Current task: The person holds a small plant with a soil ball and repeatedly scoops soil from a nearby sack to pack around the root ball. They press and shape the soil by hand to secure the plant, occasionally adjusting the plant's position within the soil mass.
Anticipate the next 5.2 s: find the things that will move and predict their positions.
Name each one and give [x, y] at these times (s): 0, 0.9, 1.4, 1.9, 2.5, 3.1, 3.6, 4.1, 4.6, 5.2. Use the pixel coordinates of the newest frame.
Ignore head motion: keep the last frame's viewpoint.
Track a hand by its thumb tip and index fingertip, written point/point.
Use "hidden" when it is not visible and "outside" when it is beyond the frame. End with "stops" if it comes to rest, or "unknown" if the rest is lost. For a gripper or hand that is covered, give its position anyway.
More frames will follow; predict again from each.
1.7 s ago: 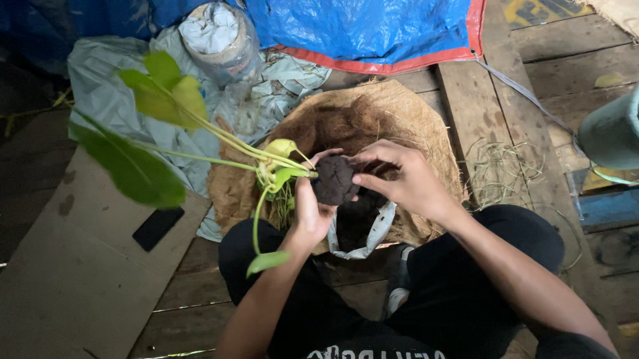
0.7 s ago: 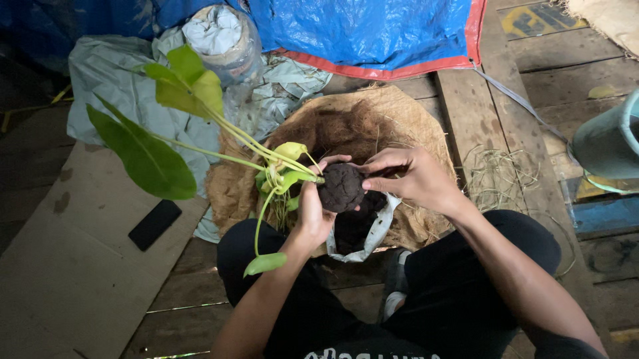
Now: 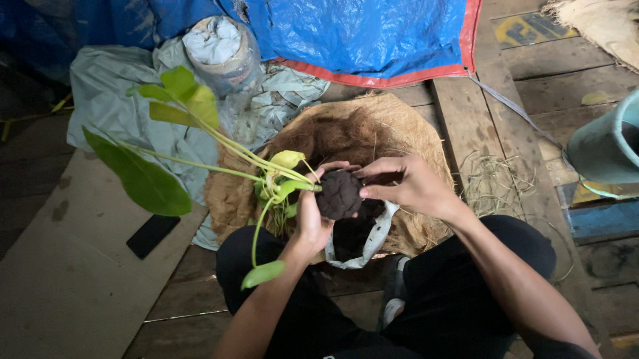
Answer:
leafy plant with soil ball: [335, 193] [335, 194] [333, 191] [332, 191] [335, 192] [336, 193] [327, 184] [338, 172] [330, 182] [334, 176]
left hand: [317, 171]/[343, 166] [315, 173]/[343, 167] [309, 171]/[339, 165] [312, 170]/[339, 163] [314, 171]/[341, 165] [316, 172]/[342, 166] [302, 169]/[329, 159] [314, 165]/[336, 168] [301, 165]/[324, 157] [304, 162]/[318, 146]
right hand: [365, 197]/[359, 178] [364, 194]/[359, 176] [362, 192]/[357, 175] [361, 194]/[356, 175] [366, 194]/[362, 180] [364, 196]/[355, 176] [350, 213]/[343, 159] [337, 207]/[348, 150] [333, 217]/[335, 163] [332, 209]/[341, 155]

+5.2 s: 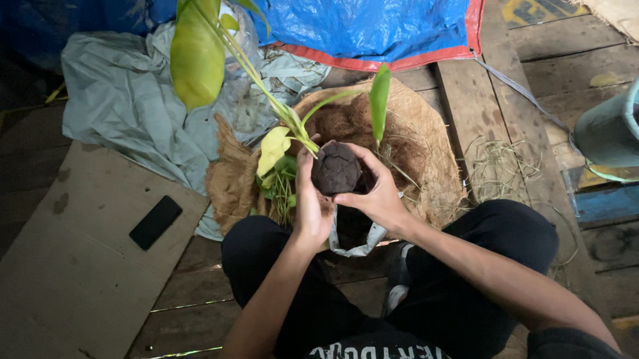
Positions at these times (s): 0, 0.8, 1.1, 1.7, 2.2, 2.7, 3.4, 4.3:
left hand: [304, 155]/[318, 138] [301, 159]/[324, 148] [306, 158]/[326, 150] [308, 156]/[326, 145] [304, 155]/[330, 156] [303, 159]/[327, 154] stops
right hand: [333, 202]/[342, 147] [328, 210]/[337, 147] [333, 208]/[339, 145] [336, 209]/[351, 145] [330, 215]/[340, 150] [329, 213]/[343, 149] [328, 215]/[339, 151] [356, 167]/[347, 147]

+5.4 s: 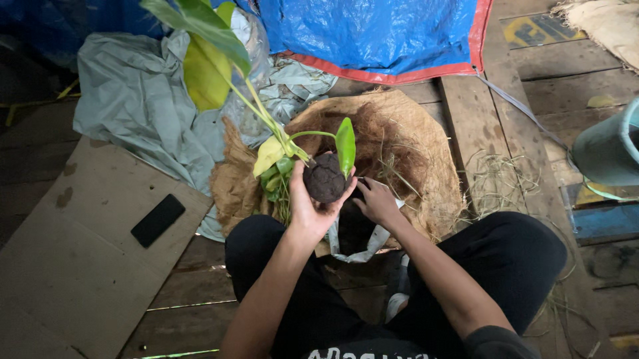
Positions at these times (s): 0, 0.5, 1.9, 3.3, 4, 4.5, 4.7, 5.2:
leafy plant with soil ball: [323, 177] [323, 181] [323, 187] [306, 192] [304, 200] [307, 203] stops
left hand: [299, 159]/[329, 154] [299, 163]/[328, 156] [299, 170]/[328, 164] [280, 173]/[315, 167] [278, 183]/[310, 174] [282, 182]/[318, 175] stops
right hand: [356, 202]/[358, 179] [360, 202]/[358, 186] [352, 208]/[358, 187] [353, 204]/[356, 187] [366, 196]/[367, 186] [356, 210]/[359, 192] [359, 203]/[361, 189] [356, 211]/[358, 194]

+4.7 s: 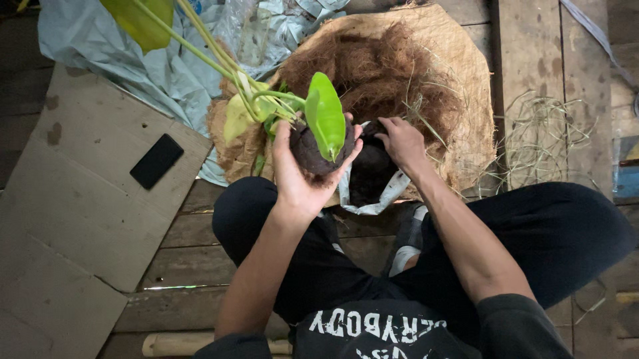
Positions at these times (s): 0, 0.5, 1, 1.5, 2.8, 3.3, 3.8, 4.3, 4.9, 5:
leafy plant with soil ball: [316, 146] [320, 148] [320, 147] [318, 147] [319, 141] [320, 143] [332, 146] [343, 148] stops
small clump of dark soil: hidden hidden hidden hidden [391, 114] [402, 131] [406, 107] [387, 108] [379, 109] [378, 116]
left hand: [285, 117]/[333, 108] [290, 118]/[339, 109] [288, 117]/[338, 106] [287, 115]/[338, 108] [283, 115]/[326, 104] [280, 120]/[327, 111] [295, 120]/[345, 111] [314, 121]/[360, 118] [321, 122]/[365, 116] [323, 123]/[366, 116]
right hand: [376, 136]/[379, 119] [371, 145]/[375, 125] [371, 138]/[370, 128] [374, 141]/[371, 132] [389, 109]/[382, 96] [401, 125]/[390, 123] [409, 106]/[396, 86] [400, 115]/[389, 95] [383, 119]/[375, 99] [378, 122]/[370, 100]

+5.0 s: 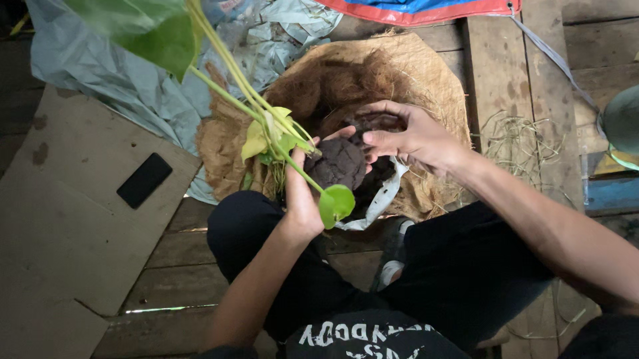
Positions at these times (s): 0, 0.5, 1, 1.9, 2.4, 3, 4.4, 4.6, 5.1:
small clump of dark soil: [363, 132] [357, 134] [359, 135] [359, 137] [367, 143] [367, 145] [367, 144] [366, 143] [364, 139]
right hand: [363, 138]/[356, 116] [384, 124]/[375, 113] [383, 135]/[381, 129] [390, 120]/[381, 108] [376, 125]/[374, 117] [373, 129]/[374, 129] [402, 113]/[395, 120] [397, 108]/[393, 114] [413, 88]/[414, 86]

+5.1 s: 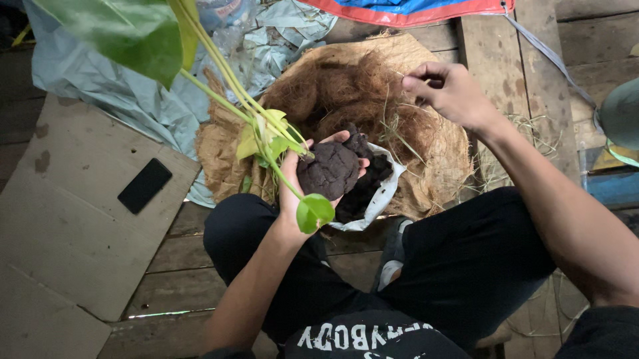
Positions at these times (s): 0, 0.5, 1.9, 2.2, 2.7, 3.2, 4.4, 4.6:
leafy plant with soil ball: [326, 171] [327, 170] [328, 171] [328, 171] [326, 171] [326, 167] [319, 155] [319, 155]
small clump of dark soil: [357, 142] [357, 141] [361, 142] [361, 143] [358, 142] [356, 139] [368, 113] [372, 114]
left hand: [308, 141]/[347, 138] [307, 140]/[345, 136] [310, 140]/[349, 138] [310, 140]/[349, 139] [306, 138]/[347, 137] [306, 136]/[345, 134] [289, 129]/[332, 121] [291, 128]/[333, 122]
right hand: [406, 89]/[408, 88] [410, 82]/[418, 73] [371, 136]/[369, 128] [376, 134]/[376, 131] [391, 100]/[397, 101] [393, 91]/[388, 79] [378, 107]/[364, 99] [381, 107]/[365, 101]

